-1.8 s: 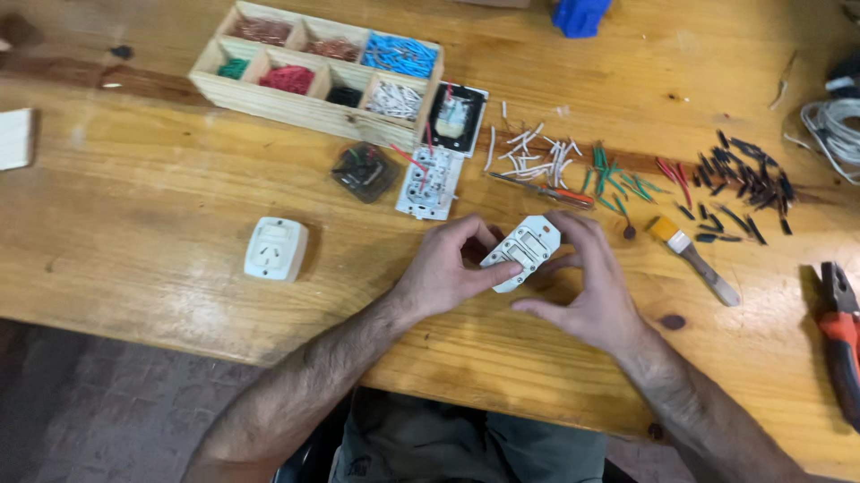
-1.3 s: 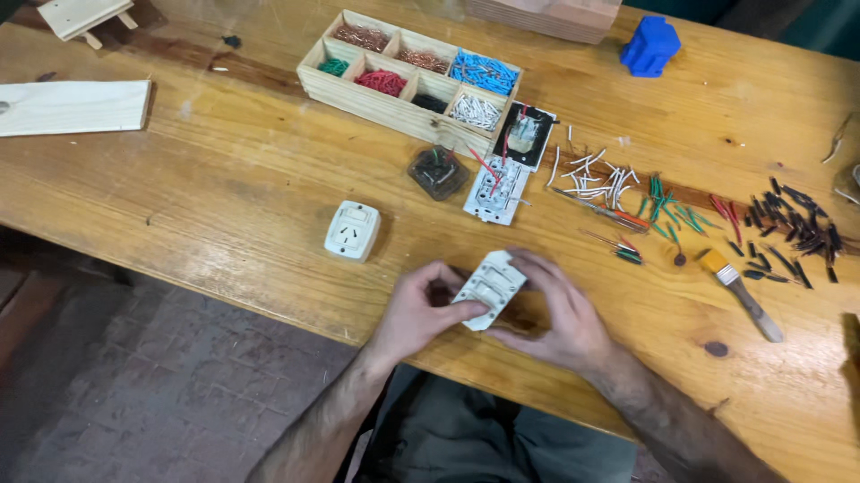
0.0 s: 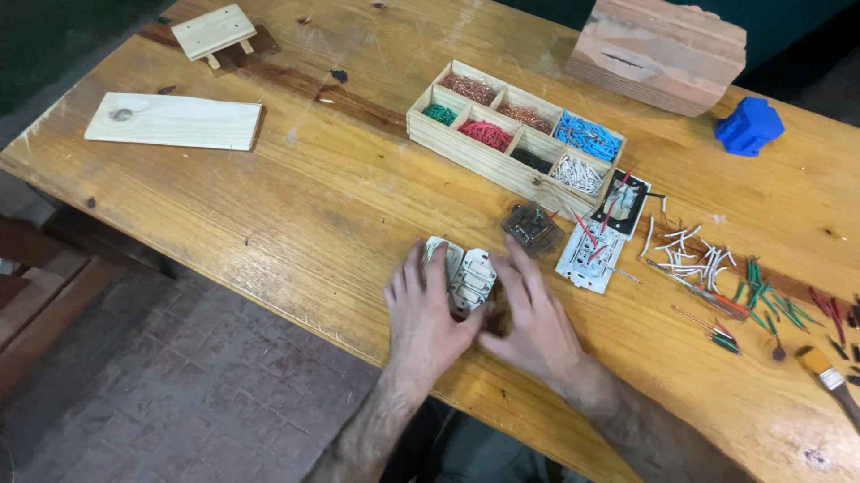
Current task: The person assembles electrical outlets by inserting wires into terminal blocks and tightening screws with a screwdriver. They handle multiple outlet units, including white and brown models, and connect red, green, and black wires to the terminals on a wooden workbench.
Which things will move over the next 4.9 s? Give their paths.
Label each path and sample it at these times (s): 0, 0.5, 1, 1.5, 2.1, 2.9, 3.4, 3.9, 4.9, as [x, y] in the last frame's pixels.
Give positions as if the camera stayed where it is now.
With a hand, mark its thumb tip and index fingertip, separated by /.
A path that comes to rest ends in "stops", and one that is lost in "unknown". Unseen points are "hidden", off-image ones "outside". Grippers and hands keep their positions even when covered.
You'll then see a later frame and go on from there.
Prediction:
white triple switch module: [473, 282] [479, 272] [472, 212] stops
white outlet with switch: [441, 262] [442, 258] [435, 198] stops
translucent brown outlet: [532, 227] [532, 227] [532, 227] [532, 227] [531, 235] [697, 343] [725, 357] [687, 349] [689, 360]
short green wire: [535, 215] [535, 215] hidden hidden hidden hidden [726, 341] [696, 352] [691, 362]
left hand: [489, 309]/[443, 243] [488, 305]/[472, 242] [482, 231]/[465, 181] [514, 243]/[516, 191] [537, 261]/[524, 207] [685, 327]/[696, 309] [752, 338]/[735, 282] [692, 380]/[733, 312] [685, 385]/[719, 322]
right hand: [478, 328]/[488, 257] [485, 337]/[478, 293] [485, 337]/[479, 292] [497, 323]/[497, 297] [527, 337]/[536, 338] [713, 358]/[718, 335] [750, 373]/[742, 365] [726, 377]/[721, 377] [847, 368]/outside

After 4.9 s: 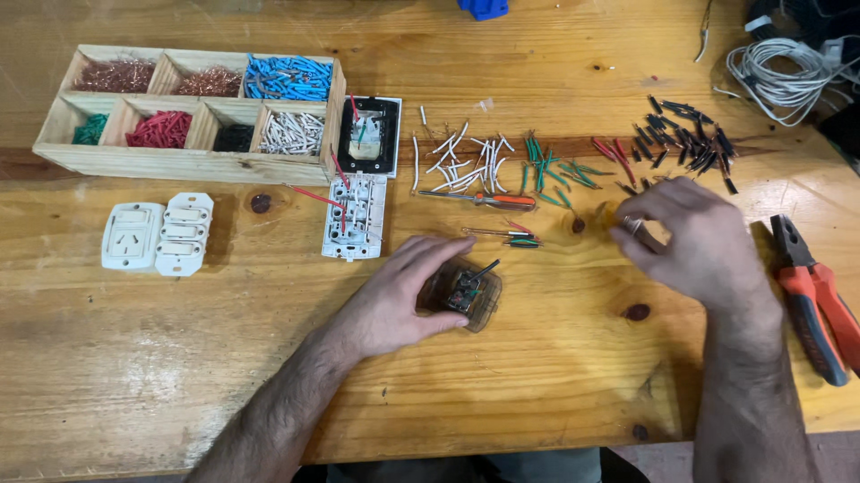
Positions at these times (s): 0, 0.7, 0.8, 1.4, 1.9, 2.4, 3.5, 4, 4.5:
translucent brown outlet: [466, 294] [464, 294] [462, 292] [455, 295] [452, 294] [451, 277] stops
orange-handled screwdriver: [480, 200] [490, 202] [492, 202] [563, 259] [550, 275] [538, 275] [529, 277] stops
short green wire: [472, 293] [471, 291] [468, 284] [459, 292] [453, 284] [448, 270] stops
left hand: [466, 325]/[471, 243] [469, 325]/[472, 261] [469, 324]/[470, 260] [464, 331]/[436, 265] [468, 320]/[461, 235] [460, 292]/[445, 222] [460, 285]/[457, 251] [459, 287]/[453, 262] [460, 286]/[453, 263]
right hand: [613, 224]/[621, 216] [507, 209]/[516, 192] [512, 213]/[522, 193] [579, 261]/[566, 253] [567, 278]/[559, 272] [543, 280]/[546, 273] [518, 291]/[517, 273] stops

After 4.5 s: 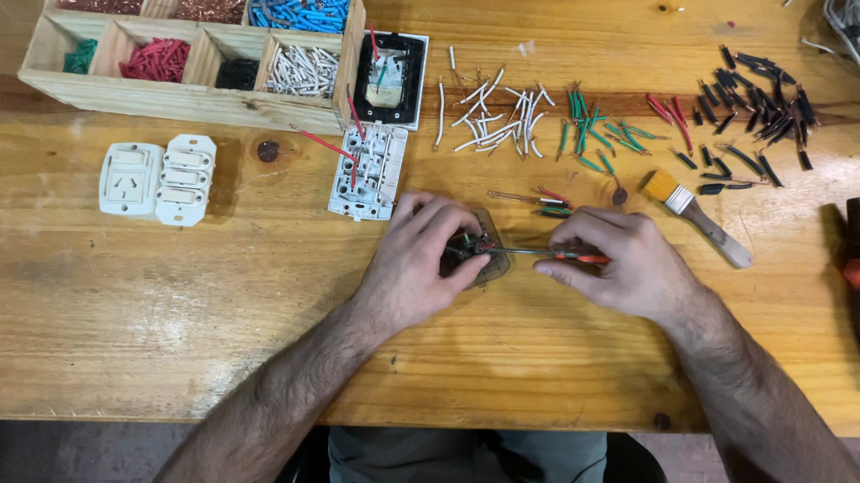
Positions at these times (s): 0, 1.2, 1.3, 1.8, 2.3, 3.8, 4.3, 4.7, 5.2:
orange-handled screwdriver: [554, 252] [545, 261] [546, 259] [571, 250] [562, 256] [576, 239] [554, 254] [579, 250] [606, 208]
short red wire: [486, 246] [499, 253] [498, 252] [494, 244] hidden [498, 241] [504, 250] [521, 245] [547, 201]
short green wire: [468, 240] [481, 246] [482, 245] [474, 239] [473, 241] [475, 243] [480, 245] stops
left hand: [482, 256]/[477, 231] [498, 267]/[489, 231] [497, 267]/[489, 234] [491, 256]/[473, 234] [488, 255]/[472, 237] [488, 258]/[481, 233] [494, 264]/[481, 240] stops
right hand: [541, 269]/[551, 250] [502, 256]/[504, 249] [504, 254]/[506, 249] [573, 254]/[567, 255] [570, 260]/[563, 263] [565, 260]/[572, 244] [504, 257]/[502, 235] [520, 249]/[524, 237] [552, 212]/[555, 202]

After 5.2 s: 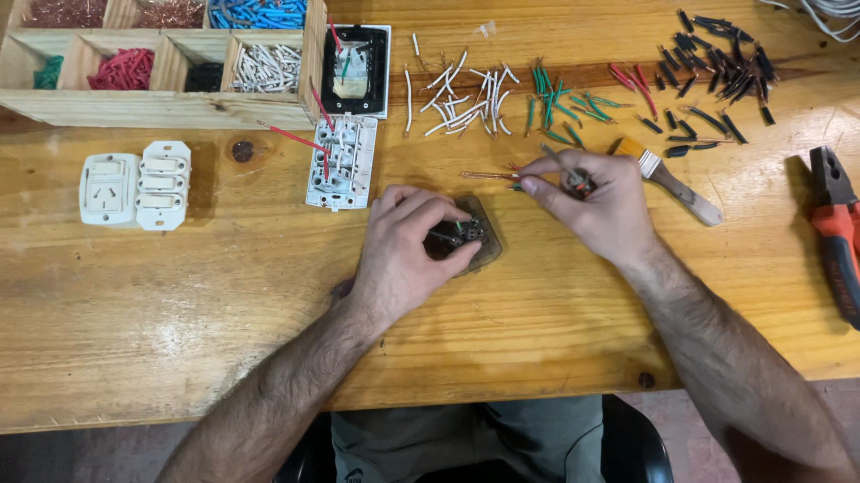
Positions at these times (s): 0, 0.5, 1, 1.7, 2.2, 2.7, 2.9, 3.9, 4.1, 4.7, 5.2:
orange-handled screwdriver: [574, 177] [587, 162] [590, 179] [536, 220] [534, 228] [537, 223] [536, 225] [532, 227] [535, 225] [545, 183] [549, 213]
short green wire: [460, 227] [460, 227] [458, 225] [459, 228] [461, 229] [461, 230] [462, 228] [463, 227] [463, 227] [468, 224] [485, 217]
right hand: [523, 187]/[524, 176] [540, 169]/[538, 158] [548, 183]/[545, 171] [529, 234]/[527, 221] [519, 230]/[531, 229] [520, 239]/[537, 222] [519, 240]/[535, 220] [517, 239]/[530, 228] [514, 248]/[535, 222] [545, 201]/[534, 174] [496, 217]/[498, 206]

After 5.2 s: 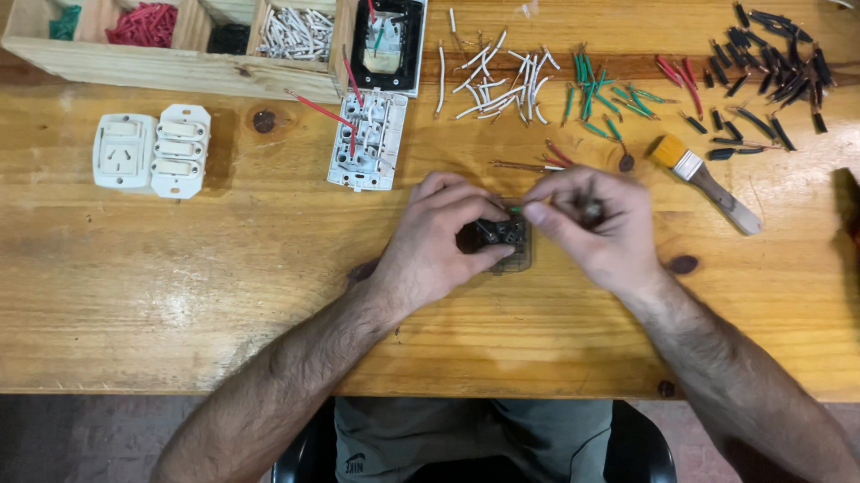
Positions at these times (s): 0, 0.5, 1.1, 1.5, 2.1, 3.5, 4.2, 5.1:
orange-handled screwdriver: [586, 211] [613, 206] [597, 221] [594, 236] [592, 241] [624, 175] [564, 250] [592, 217]
short green wire: [516, 209] [523, 211] [513, 226] [513, 223] [522, 230] [561, 161] [545, 163] [545, 163]
left hand: [509, 252]/[502, 221] [508, 227]/[501, 177] [506, 221]/[506, 223] [504, 219]/[498, 222] [514, 234]/[510, 237] [485, 204]/[484, 203] [445, 208]/[482, 161] [500, 249]/[500, 222]
right hand: [528, 211]/[531, 199] [536, 213]/[535, 198] [526, 223]/[528, 217] [525, 231]/[532, 226] [532, 228]/[540, 228] [573, 170]/[579, 158] [518, 261]/[519, 220] [587, 220]/[576, 219]

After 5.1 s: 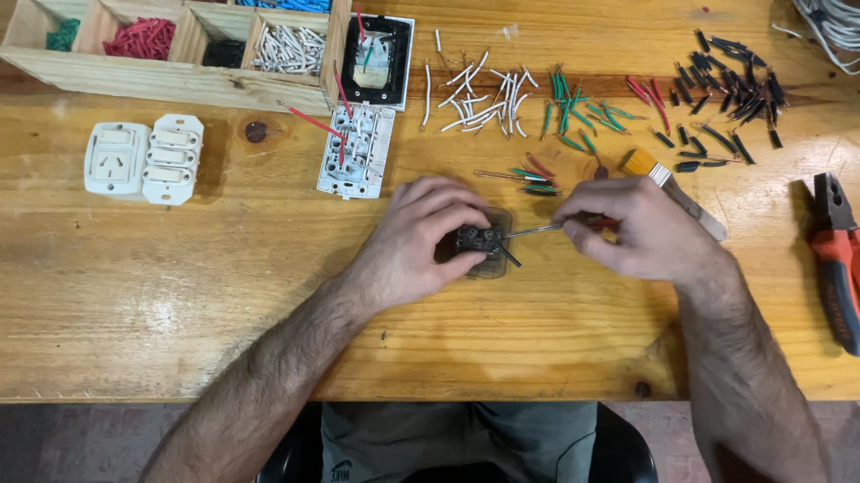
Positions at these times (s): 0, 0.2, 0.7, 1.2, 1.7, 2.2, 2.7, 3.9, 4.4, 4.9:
orange-handled screwdriver: [571, 224] [565, 222] [565, 235] [562, 231] [559, 237] [562, 233] [562, 236] [559, 234] [560, 235] [567, 244]
right hand: [566, 226]/[556, 226] [559, 240]/[550, 220] [560, 238]/[560, 232] [556, 239]/[558, 230] [549, 246]/[564, 242] [547, 252]/[566, 236] [547, 256]/[564, 236] [546, 249]/[562, 237] [551, 249]/[555, 231] [524, 280]/[529, 244]

